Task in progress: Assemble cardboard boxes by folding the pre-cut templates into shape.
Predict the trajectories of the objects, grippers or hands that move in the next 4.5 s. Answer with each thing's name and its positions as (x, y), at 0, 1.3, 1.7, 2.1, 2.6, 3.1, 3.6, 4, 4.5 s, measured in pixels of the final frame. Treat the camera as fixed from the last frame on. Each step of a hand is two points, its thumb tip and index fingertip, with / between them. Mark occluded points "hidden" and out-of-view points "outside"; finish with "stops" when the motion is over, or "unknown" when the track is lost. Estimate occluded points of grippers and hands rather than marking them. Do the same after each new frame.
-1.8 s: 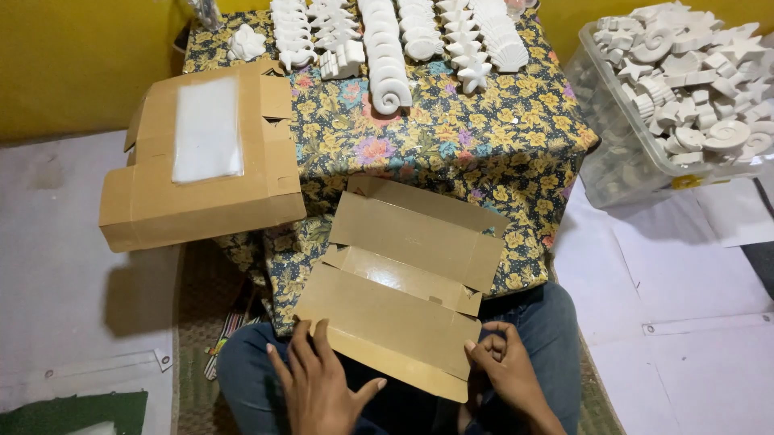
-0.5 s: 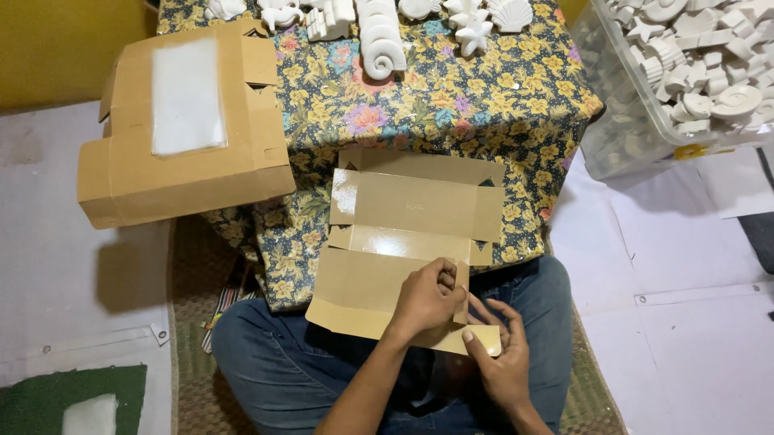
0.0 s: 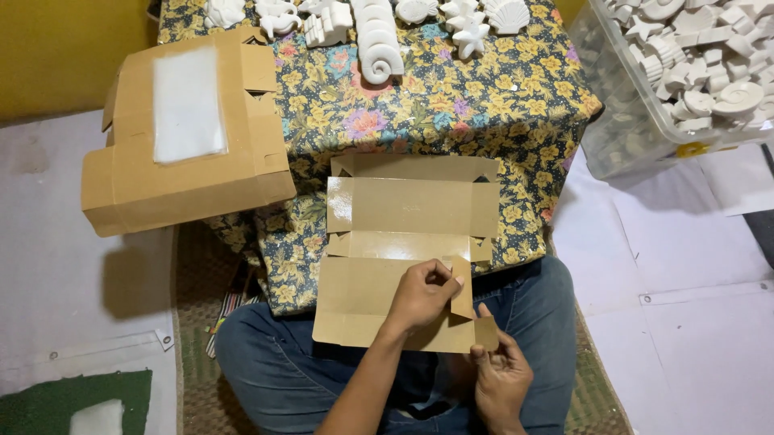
brown cardboard box template: (408, 251) (401, 243) (401, 243) (399, 243) (397, 243) (392, 239) stops
left hand: (460, 277)/(451, 287) (458, 294)/(461, 277) (472, 289)/(463, 276) (494, 284)/(466, 273) (481, 303)/(468, 278) (462, 309)/(473, 289) (456, 313)/(467, 288) (455, 303)/(454, 283) (455, 293)/(445, 282)
right hand: (477, 343)/(482, 323) (492, 308)/(492, 296) (485, 306)/(487, 297) (483, 322)/(484, 314) (483, 307)/(496, 303) (480, 289)/(481, 285) (481, 293)/(486, 276) (481, 295)/(483, 278) (482, 300)/(480, 286)

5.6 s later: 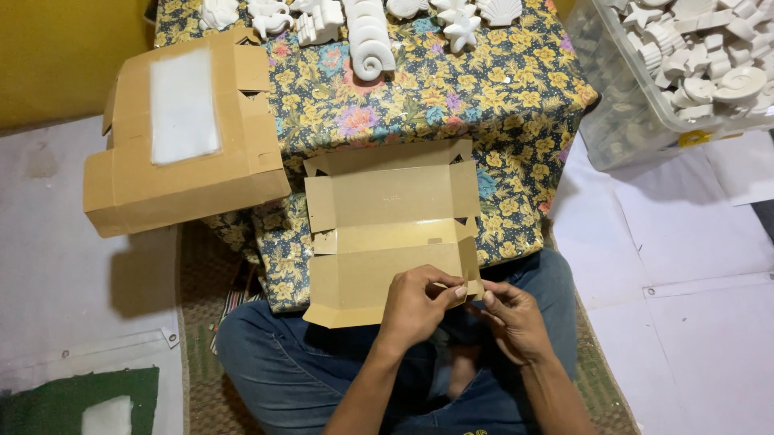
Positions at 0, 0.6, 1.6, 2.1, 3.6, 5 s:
brown cardboard box template: (392, 234) (389, 234) (387, 238) (407, 239) (414, 245) (384, 334)
left hand: (465, 287)/(462, 284) (466, 287)/(460, 280) (465, 275)/(449, 258) (316, 298)/(330, 268) (427, 320)/(424, 310) (455, 274)/(447, 271)
right hand: (485, 296)/(477, 285) (464, 301)/(464, 288) (455, 298)/(462, 277) (501, 270)/(507, 260) (427, 343)/(447, 306) (455, 290)/(453, 274)

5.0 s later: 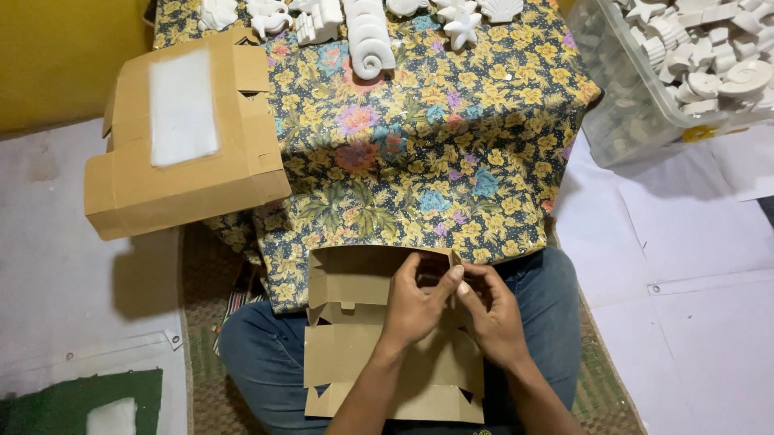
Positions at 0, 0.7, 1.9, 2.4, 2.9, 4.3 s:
left hand: (460, 268)/(451, 265) (445, 272)/(437, 262) (439, 277)/(436, 265) (444, 279)/(442, 273) (446, 291)/(446, 278) (451, 300)/(450, 291)
right hand: (460, 284)/(458, 269) (466, 275)/(458, 272) (460, 279)/(458, 285) (465, 291)/(457, 291) (466, 297)/(471, 299) (469, 304)/(466, 307)

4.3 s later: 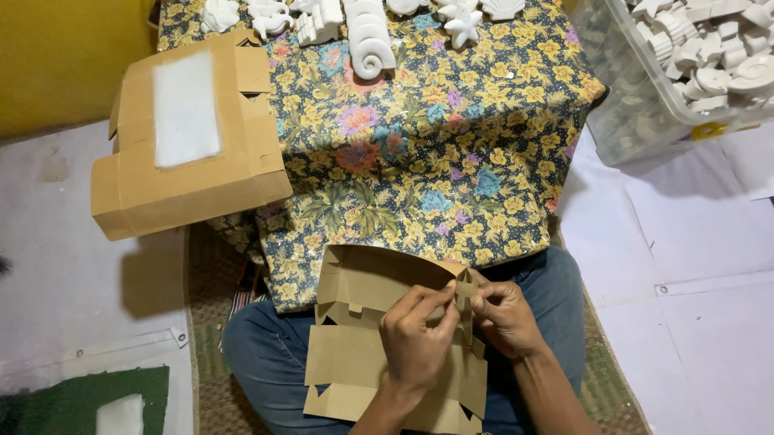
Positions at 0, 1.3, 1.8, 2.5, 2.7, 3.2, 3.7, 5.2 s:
brown cardboard box template: (397, 332) (385, 328) (381, 326) (365, 318) (362, 318) (351, 321) (347, 324) (339, 318)
left hand: (453, 298)/(452, 288) (435, 264)/(436, 264) (437, 255)/(423, 241) (437, 279)/(421, 280) (453, 303)/(434, 294) (421, 348)/(427, 281) (400, 338)/(406, 288) (374, 371)/(378, 336)
right hand: (472, 301)/(469, 304) (437, 304)/(442, 267) (456, 303)/(456, 293) (452, 328)/(448, 316) (443, 329)/(433, 328) (430, 304)/(430, 279) (430, 317)/(435, 289) (414, 317)/(418, 309)

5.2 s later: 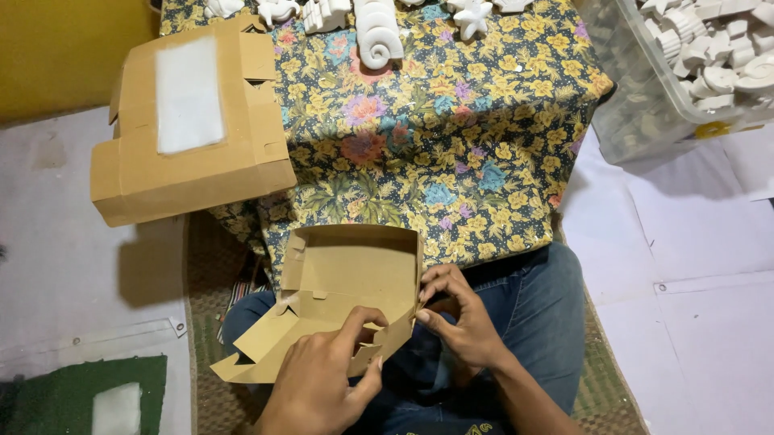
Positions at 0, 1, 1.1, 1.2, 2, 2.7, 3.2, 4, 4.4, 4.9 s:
brown cardboard box template: (342, 309) (333, 313) (334, 312) (334, 313) (331, 315) (327, 317) (324, 309) (362, 325) stops
left hand: (377, 362)/(381, 328) (401, 359)/(396, 327) (401, 356)/(397, 326) (401, 353)/(399, 324) (398, 345)/(397, 321) (389, 349)/(394, 324) (405, 330)/(394, 306) (424, 302)/(418, 278) (407, 287)/(404, 273) (400, 294)/(376, 274)
right hand: (418, 310)/(421, 301) (405, 313)/(404, 299) (404, 314)/(404, 300) (405, 314)/(405, 300) (405, 306)/(406, 303) (399, 321)/(400, 316) (410, 355)/(401, 292) (431, 350)/(433, 291) (441, 323)/(440, 299) (428, 324)/(430, 294)

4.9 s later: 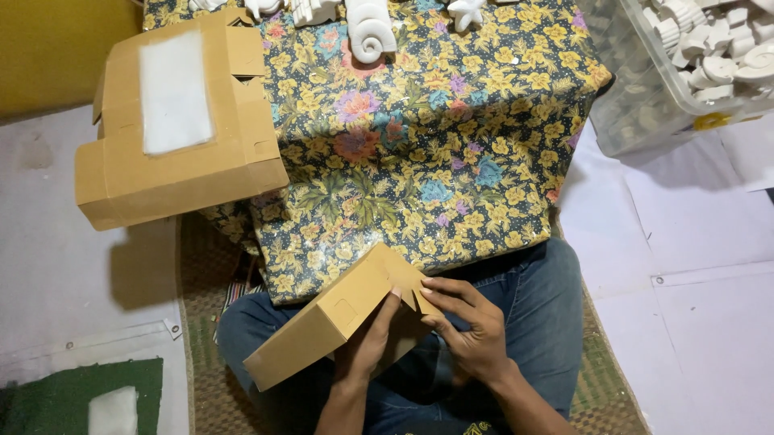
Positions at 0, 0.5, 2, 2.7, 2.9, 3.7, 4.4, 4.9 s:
brown cardboard box template: (353, 319) (345, 313) (354, 319) (351, 324) (351, 327) (351, 335) (379, 259) (389, 251)
left hand: (395, 290)/(371, 270) (386, 286)/(390, 273) (406, 288)/(402, 269) (397, 299)/(370, 275) (398, 294)/(391, 280) (414, 339)/(393, 313) (436, 361)/(432, 319) (344, 311)/(337, 281)
right hand: (424, 320)/(425, 289) (423, 331)/(417, 312) (417, 307)/(417, 294) (416, 301)/(418, 289) (415, 302)/(417, 291) (422, 308)/(427, 303) (483, 264)/(486, 238) (476, 260)/(482, 237)

